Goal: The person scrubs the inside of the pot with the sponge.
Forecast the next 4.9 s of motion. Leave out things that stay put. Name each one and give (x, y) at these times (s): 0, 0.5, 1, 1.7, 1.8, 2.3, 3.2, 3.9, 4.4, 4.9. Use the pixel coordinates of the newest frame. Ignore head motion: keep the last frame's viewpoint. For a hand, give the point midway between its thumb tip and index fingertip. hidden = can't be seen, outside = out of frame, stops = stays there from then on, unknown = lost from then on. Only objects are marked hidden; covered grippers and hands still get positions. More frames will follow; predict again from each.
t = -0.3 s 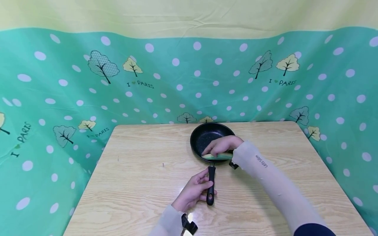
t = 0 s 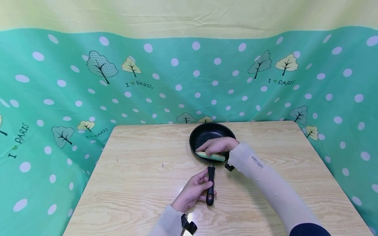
yellow-green sponge: (211, 156) (199, 150) (197, 142) (209, 129) (217, 129) (229, 134) (224, 145) (219, 157) (209, 155) (201, 147)
right hand: (200, 155) (191, 145) (192, 134) (203, 136) (208, 137) (216, 142) (221, 153) (208, 159) (198, 153) (192, 141)

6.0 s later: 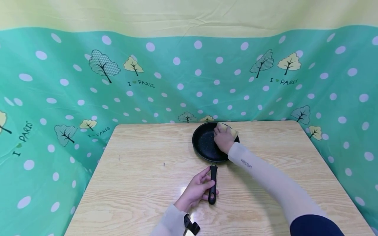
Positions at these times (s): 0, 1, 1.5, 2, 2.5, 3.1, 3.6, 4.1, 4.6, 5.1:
yellow-green sponge: (227, 130) (225, 146) (223, 156) (218, 156) (208, 149) (211, 133) (223, 137) (226, 154) (221, 158) (207, 149)
right hand: (215, 138) (221, 152) (217, 158) (212, 157) (199, 148) (205, 138) (216, 142) (217, 153) (211, 160) (200, 149)

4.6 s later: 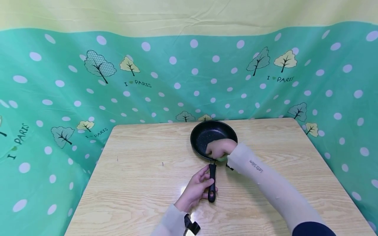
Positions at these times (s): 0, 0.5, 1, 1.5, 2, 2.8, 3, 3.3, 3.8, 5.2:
yellow-green sponge: (219, 157) (205, 148) (208, 132) (218, 136) (224, 148) (218, 156) (214, 155) (207, 150) (204, 137) (220, 146)
right hand: (210, 159) (198, 148) (202, 137) (212, 139) (216, 148) (208, 155) (203, 153) (198, 148) (199, 140) (214, 147)

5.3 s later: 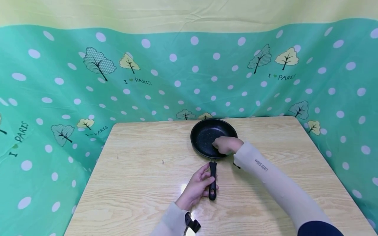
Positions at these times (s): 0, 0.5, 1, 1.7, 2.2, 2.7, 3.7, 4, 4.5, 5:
yellow-green sponge: (221, 146) (218, 152) (207, 149) (206, 132) (217, 131) (223, 137) (221, 153) (216, 154) (206, 147) (206, 132)
right hand: (215, 148) (210, 154) (200, 150) (201, 135) (211, 136) (219, 142) (216, 157) (210, 156) (197, 146) (200, 136)

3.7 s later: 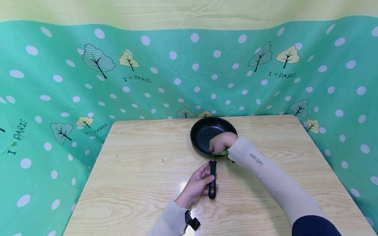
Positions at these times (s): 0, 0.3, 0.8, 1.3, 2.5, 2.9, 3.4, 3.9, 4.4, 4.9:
yellow-green sponge: (221, 152) (216, 152) (206, 145) (206, 130) (224, 139) (223, 148) (219, 152) (206, 146) (204, 133) (214, 129)
right hand: (216, 155) (210, 155) (197, 145) (200, 135) (219, 142) (220, 152) (210, 154) (199, 146) (199, 138) (210, 134)

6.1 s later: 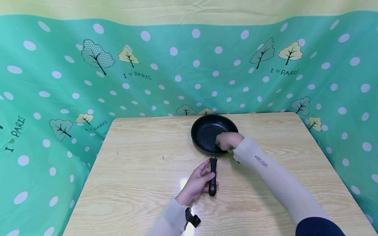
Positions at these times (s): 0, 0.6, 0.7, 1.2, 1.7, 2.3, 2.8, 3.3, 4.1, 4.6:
yellow-green sponge: (224, 144) (216, 149) (214, 148) (204, 139) (206, 127) (214, 126) (214, 131) (206, 135) (205, 128) (211, 126)
right hand: (217, 146) (207, 150) (206, 150) (199, 142) (201, 132) (208, 132) (208, 137) (200, 139) (199, 133) (205, 131)

